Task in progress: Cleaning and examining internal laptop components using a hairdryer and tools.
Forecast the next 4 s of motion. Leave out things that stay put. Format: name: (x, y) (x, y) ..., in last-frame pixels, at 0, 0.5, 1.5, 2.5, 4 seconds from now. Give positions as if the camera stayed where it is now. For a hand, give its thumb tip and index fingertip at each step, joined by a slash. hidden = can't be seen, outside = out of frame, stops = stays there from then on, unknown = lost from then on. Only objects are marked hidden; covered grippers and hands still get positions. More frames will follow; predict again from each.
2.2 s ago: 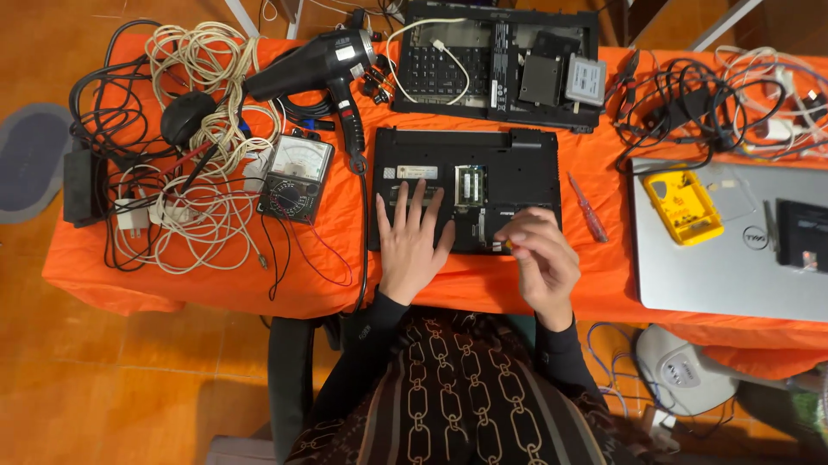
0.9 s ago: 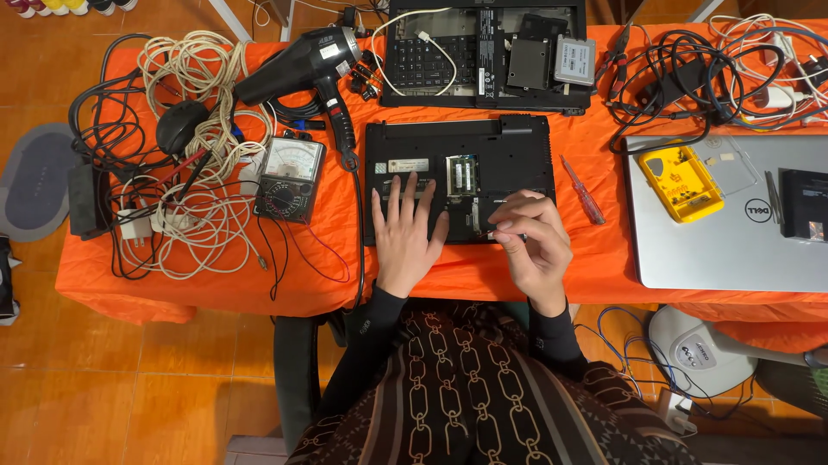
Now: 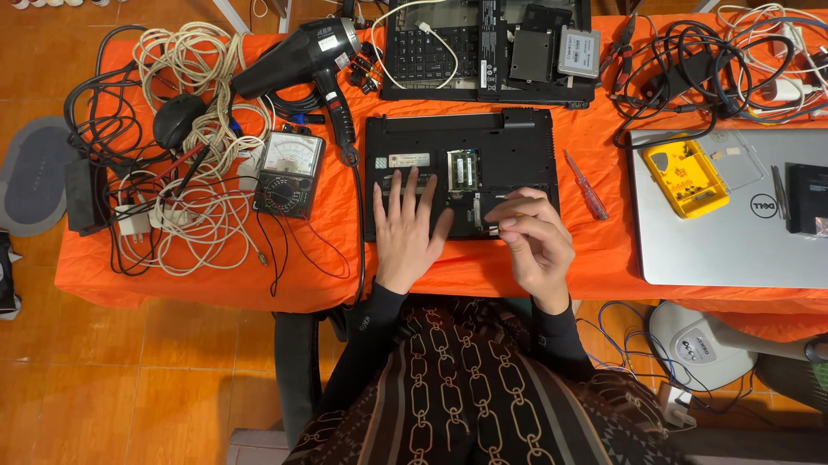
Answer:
left hand: (448, 214)/(429, 179) (472, 248)/(438, 184) stops

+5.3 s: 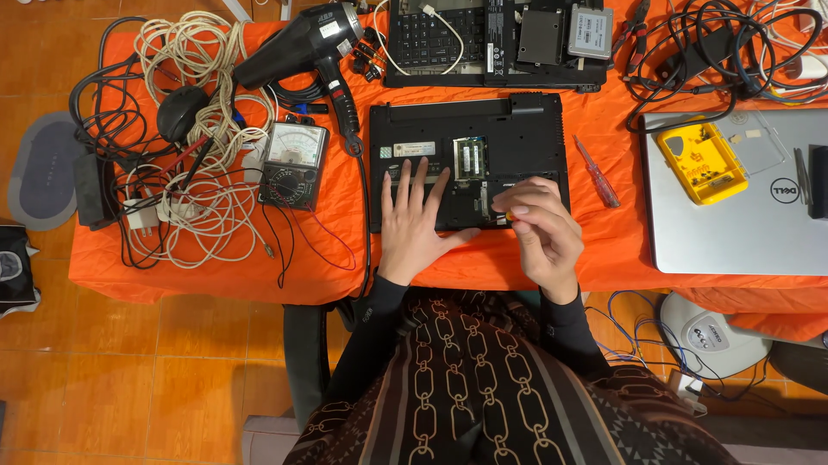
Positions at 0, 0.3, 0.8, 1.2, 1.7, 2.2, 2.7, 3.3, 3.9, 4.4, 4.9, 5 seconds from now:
yellow and red handled screwdriver: (510, 217) (514, 215) (520, 220) (523, 222) (539, 225) (545, 222) (550, 224) (617, 207) (781, 196) outside outside outside
right hand: (510, 219)/(513, 209) (500, 224)/(519, 209) (501, 229)/(509, 209) (521, 230)/(536, 204) (531, 227)/(550, 203) (543, 227)/(566, 207) (550, 228)/(578, 209) (635, 215)/(683, 202) (815, 214)/outside outside outside outside

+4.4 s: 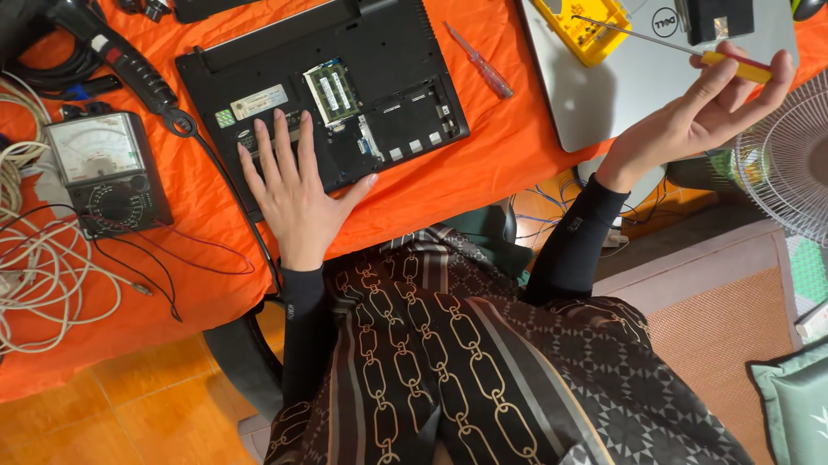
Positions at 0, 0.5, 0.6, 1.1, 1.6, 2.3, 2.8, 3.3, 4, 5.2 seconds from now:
yellow and red handled screwdriver: (692, 53) (698, 64) (695, 66) (693, 75) (695, 75) (570, 52) (290, 251) (320, 245) (458, 77) (445, 97)
left hand: (372, 174)/(303, 115) (372, 176)/(301, 117) (372, 175)/(301, 118) (371, 175)/(298, 116) (370, 173)/(296, 117) (367, 181)/(293, 122) (359, 186)/(292, 127) (341, 172)/(290, 124) (361, 179)/(289, 120) (362, 181)/(289, 121)
right hand: (728, 70)/(785, 60) (734, 82)/(783, 74) (730, 85)/(778, 75) (728, 91)/(777, 84) (730, 89)/(775, 81) (630, 53)/(677, 34) (310, 270)/(298, 293) (331, 272)/(326, 282) (506, 69)/(523, 47) (489, 83)/(495, 76)

